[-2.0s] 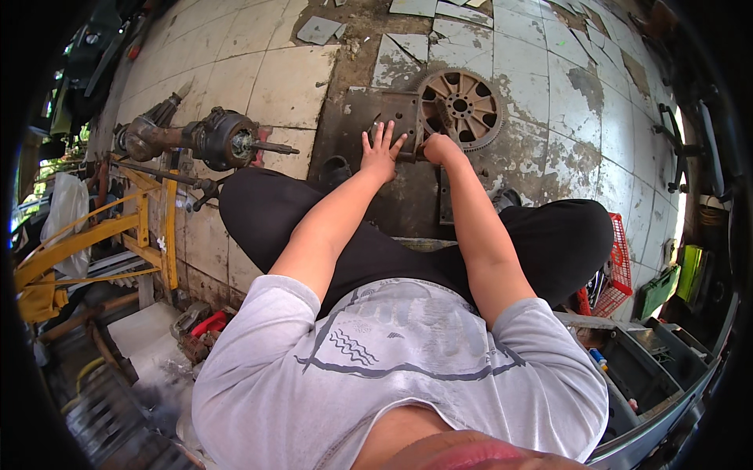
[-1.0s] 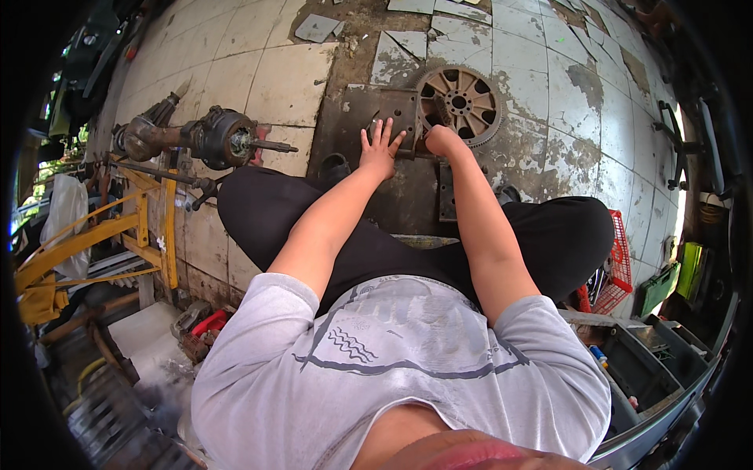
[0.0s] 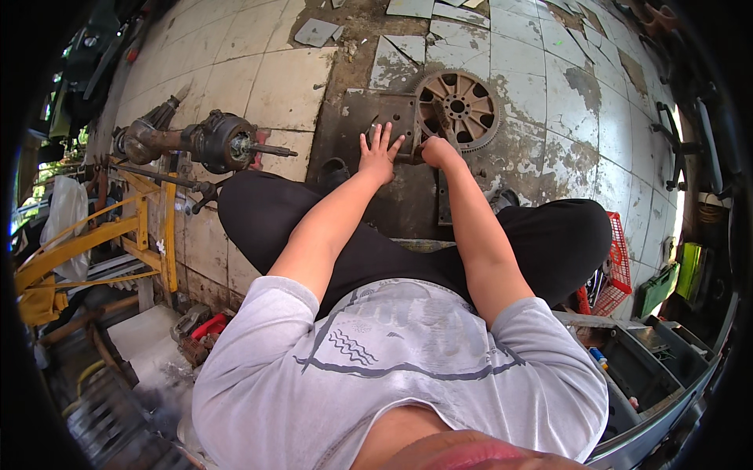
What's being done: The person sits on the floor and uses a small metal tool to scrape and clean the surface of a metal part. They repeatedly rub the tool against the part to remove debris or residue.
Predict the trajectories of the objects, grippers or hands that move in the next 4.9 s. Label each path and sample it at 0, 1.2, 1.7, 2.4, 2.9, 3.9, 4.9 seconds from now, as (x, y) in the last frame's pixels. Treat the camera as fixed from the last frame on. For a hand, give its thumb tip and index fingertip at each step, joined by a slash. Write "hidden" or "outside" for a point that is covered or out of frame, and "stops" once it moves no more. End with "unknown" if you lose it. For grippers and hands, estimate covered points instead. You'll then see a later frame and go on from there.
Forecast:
metal bracket plate with pin: (381, 121) (381, 121) (381, 121) (381, 121) (386, 131) (388, 124) (389, 156)
brown sandpaper strip: (419, 152) (425, 142) (431, 132) (450, 167) (427, 176) (427, 147) (430, 143)
left hand: (391, 173)/(402, 135) (389, 172)/(399, 136) (387, 172)/(398, 136) (398, 168)/(404, 133) (394, 102)/(372, 96) (378, 106)/(372, 108) (368, 161)/(380, 171)
right hand: (426, 145)/(425, 146) (441, 139)/(428, 130) (444, 129)/(432, 121) (450, 157)/(448, 156) (432, 157)/(427, 158) (433, 138)/(433, 132) (433, 137)/(435, 131)

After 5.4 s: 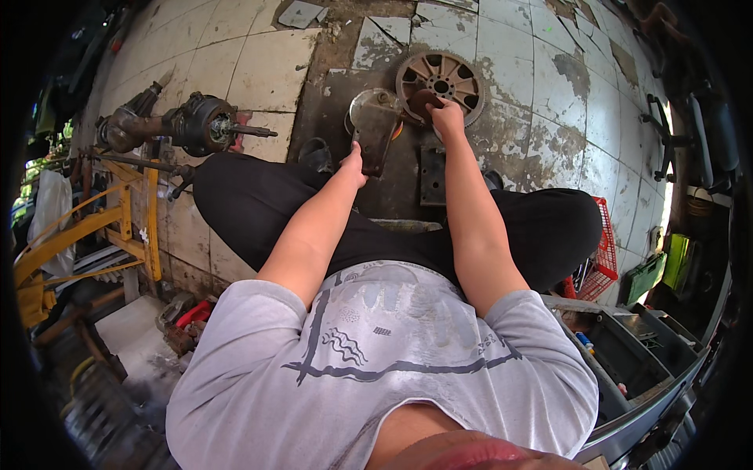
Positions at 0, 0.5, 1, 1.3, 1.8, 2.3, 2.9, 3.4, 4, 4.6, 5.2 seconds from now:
metal bracket plate with pin: (375, 134) (379, 133) (377, 135) (380, 132) hidden hidden (382, 132) (380, 133) (385, 131) (391, 128) (383, 132)
brown sandpaper strip: (422, 103) (410, 105) (412, 104) (418, 111) (411, 109) (433, 123) (423, 167) stops
flat metal file: hidden hidden hidden hidden hidden hidden (424, 103) (431, 103) (420, 116) (432, 123) (433, 121)
right hand: (429, 105)/(432, 98) (416, 112)/(417, 103) (430, 118)/(431, 104) (428, 118)/(431, 106) (430, 123)/(430, 111) (443, 126)/(452, 120) (434, 126)/(446, 113) (441, 118)/(458, 112) (438, 135)/(452, 115) (440, 140)/(453, 122) (436, 140)/(450, 127)

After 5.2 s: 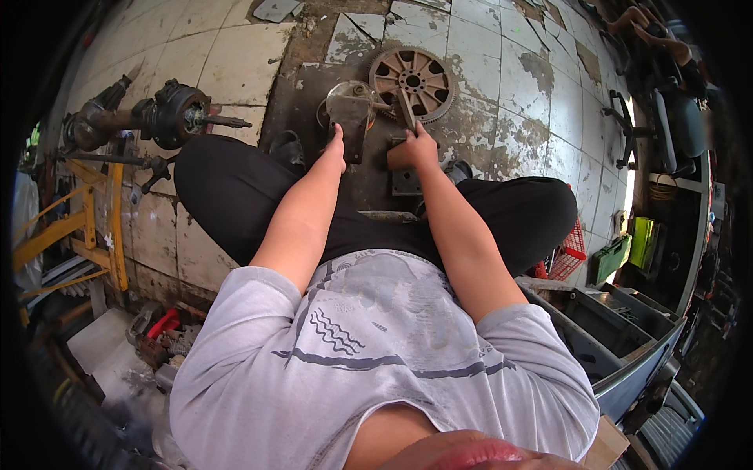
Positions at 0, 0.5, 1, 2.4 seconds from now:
flat metal file: (406, 112) (393, 99) (399, 105) (385, 90)
right hand: (405, 132)/(418, 119) (396, 127)/(407, 112) (396, 125)/(407, 110) (395, 120)/(406, 105)

